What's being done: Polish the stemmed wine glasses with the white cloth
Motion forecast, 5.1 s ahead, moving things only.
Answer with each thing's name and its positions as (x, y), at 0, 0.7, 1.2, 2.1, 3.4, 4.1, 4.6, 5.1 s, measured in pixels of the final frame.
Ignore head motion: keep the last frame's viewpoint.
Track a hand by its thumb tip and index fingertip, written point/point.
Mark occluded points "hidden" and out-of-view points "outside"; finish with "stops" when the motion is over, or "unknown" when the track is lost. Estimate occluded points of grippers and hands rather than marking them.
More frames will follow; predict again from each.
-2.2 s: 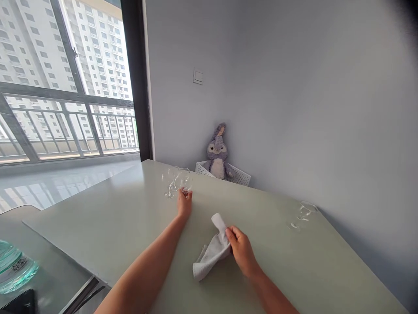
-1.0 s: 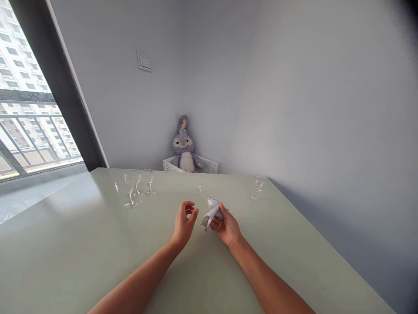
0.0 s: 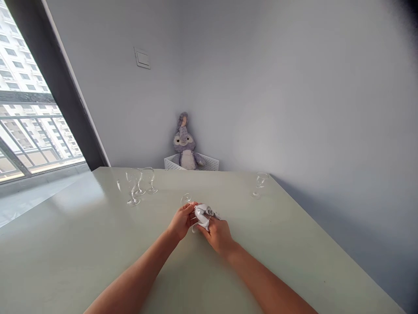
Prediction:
white cloth: (204, 215) (204, 214) (207, 207) (208, 209) (194, 255) stops
clear stemmed wine glass: (197, 209) (197, 202) (186, 201) (198, 207) (179, 183) (238, 190) (249, 186) (246, 187)
left hand: (195, 203)/(198, 205) (193, 199)/(197, 196) (178, 197)/(177, 198) (197, 207)/(198, 204) (179, 196)/(182, 199) (204, 212)/(202, 206) (200, 212)/(200, 207) (138, 194)/(120, 195)
right hand: (197, 226)/(197, 221) (210, 209)/(201, 217) (212, 213)/(206, 204) (221, 201)/(205, 205) (196, 236)/(194, 211) (233, 191)/(233, 191) (243, 189)/(243, 187) (210, 225)/(207, 223)

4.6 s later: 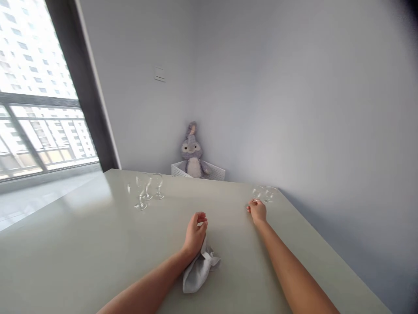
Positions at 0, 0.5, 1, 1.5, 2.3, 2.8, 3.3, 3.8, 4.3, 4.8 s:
white cloth: (199, 270) (199, 270) (201, 252) (227, 233) (198, 230) (208, 238) (208, 239) (215, 235) (210, 232) (205, 238)
clear stemmed wine glass: (137, 194) (137, 194) (143, 193) (187, 202) (195, 212) (202, 218) (204, 219) (211, 213) (205, 218) (204, 217)
left hand: (206, 222)/(206, 218) (147, 199)/(130, 199) (153, 197)/(143, 194) (192, 207)/(185, 201) (194, 217)/(195, 209) (202, 225)/(205, 214) (199, 227)/(207, 213) (201, 213)/(202, 209) (202, 213)/(204, 214) (201, 213)/(202, 212)
right hand: (250, 202)/(250, 200) (216, 238)/(213, 236) (188, 291)/(196, 279) (233, 221)/(236, 213) (203, 221)/(197, 211) (211, 233)/(204, 219) (206, 233)/(204, 219) (222, 218)/(216, 217) (206, 236)/(203, 224) (215, 224)/(208, 223)

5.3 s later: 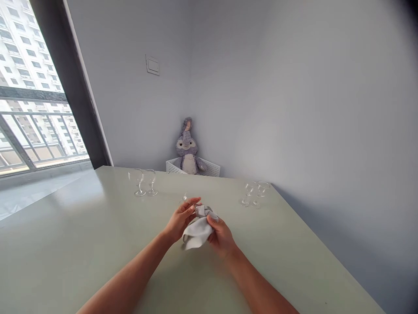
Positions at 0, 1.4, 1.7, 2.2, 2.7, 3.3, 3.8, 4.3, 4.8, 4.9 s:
white cloth: (199, 229) (197, 233) (200, 226) (201, 232) (200, 231) (201, 229) (207, 220) (216, 199) (210, 224) (209, 220)
clear stemmed wine glass: (197, 208) (196, 210) (196, 209) (197, 210) (197, 208) (198, 210) (192, 208) (183, 205) (205, 216) (204, 215)
left hand: (194, 206)/(199, 202) (193, 205)/(196, 205) (194, 205)/(199, 204) (196, 208)/(198, 205) (193, 205)/(197, 202) (195, 207)/(198, 203) (189, 202)/(190, 204) (178, 199)/(178, 202) (201, 212)/(204, 212) (200, 212)/(203, 210)
right hand: (208, 216)/(201, 216) (205, 219)/(200, 215) (204, 221)/(201, 214) (212, 213)/(203, 214) (211, 214)/(202, 213) (211, 213)/(204, 214) (207, 227)/(198, 219) (212, 215)/(209, 203) (216, 208)/(210, 212) (220, 206)/(212, 209)

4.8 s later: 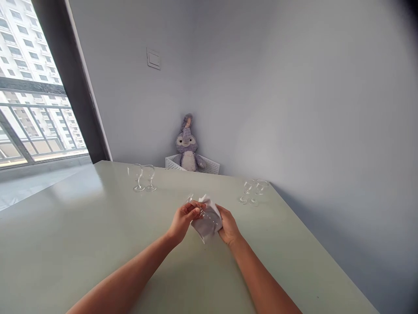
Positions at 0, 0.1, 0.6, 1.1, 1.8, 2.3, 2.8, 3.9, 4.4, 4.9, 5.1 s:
white cloth: (208, 220) (207, 216) (216, 209) (212, 209) (210, 221) (205, 275) (207, 262) (209, 243) stops
clear stemmed wine glass: (203, 212) (202, 211) (210, 218) (208, 214) (202, 206) (191, 285) (206, 234) (224, 198) (233, 193) (232, 189) (232, 189)
left hand: (199, 208)/(202, 207) (199, 208)/(202, 206) (195, 203)/(201, 211) (212, 224)/(208, 223) (203, 213)/(198, 206) (186, 279)/(173, 296) (202, 246)/(203, 229) (209, 216)/(214, 198) (186, 215)/(188, 205) (156, 192)/(153, 190) (147, 183)/(150, 185)
right hand: (214, 204)/(208, 207) (218, 202)/(210, 205) (219, 203)/(216, 198) (222, 202)/(215, 200) (214, 208)/(210, 206) (214, 307)/outside unknown

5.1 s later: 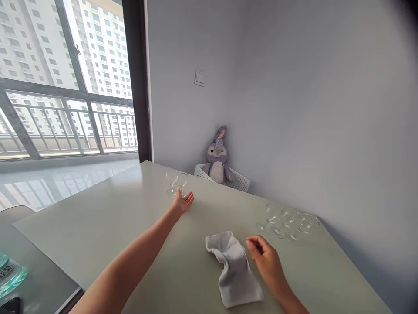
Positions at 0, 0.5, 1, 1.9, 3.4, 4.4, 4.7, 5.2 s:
white cloth: (233, 269) (222, 248) (231, 253) (218, 228) (229, 225) (235, 251) (226, 246) (234, 249)
clear stemmed wine glass: (182, 183) (184, 185) (205, 195) (223, 201) (228, 205) (235, 207) stops
left hand: (180, 189)/(182, 191) (178, 182)/(184, 183) (200, 188)/(203, 192) (221, 195)/(225, 196) (226, 195)/(230, 198) (225, 201)/(234, 194) (224, 197)/(228, 198) (227, 197)/(231, 197)
right hand: (248, 242)/(247, 244) (216, 259)/(219, 254) (247, 229)/(240, 230) (221, 218)/(217, 206) (226, 229)/(224, 217) (247, 225)/(236, 216) (230, 231)/(227, 219) (234, 225)/(229, 212)

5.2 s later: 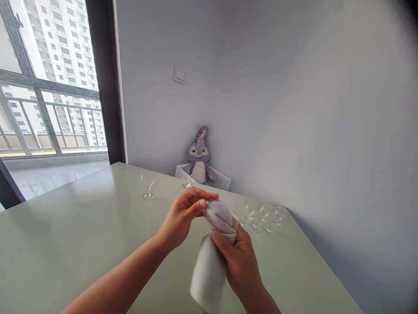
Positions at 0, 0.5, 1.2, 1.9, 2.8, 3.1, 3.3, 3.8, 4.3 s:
white cloth: (214, 255) (215, 257) (218, 202) (220, 208) (210, 224) (208, 214) (199, 225) (185, 277) (185, 277)
clear stemmed wine glass: (212, 210) (211, 209) (197, 194) (221, 221) (211, 213) (201, 206) (193, 197) (191, 199) (258, 241)
left hand: (205, 199)/(210, 199) (202, 196)/(208, 196) (196, 188)/(198, 191) (218, 232)/(228, 235) (213, 206)/(212, 190) (209, 201)/(205, 193) (201, 194)/(195, 187) (205, 201)/(193, 184) (212, 229)/(208, 211)
right hand: (214, 229)/(209, 215) (215, 227)/(209, 214) (214, 229)/(210, 206) (235, 205)/(218, 204) (214, 216)/(214, 223) (208, 227)/(202, 225) (205, 240)/(193, 232) (202, 276)/(205, 248) (246, 242)/(245, 246)

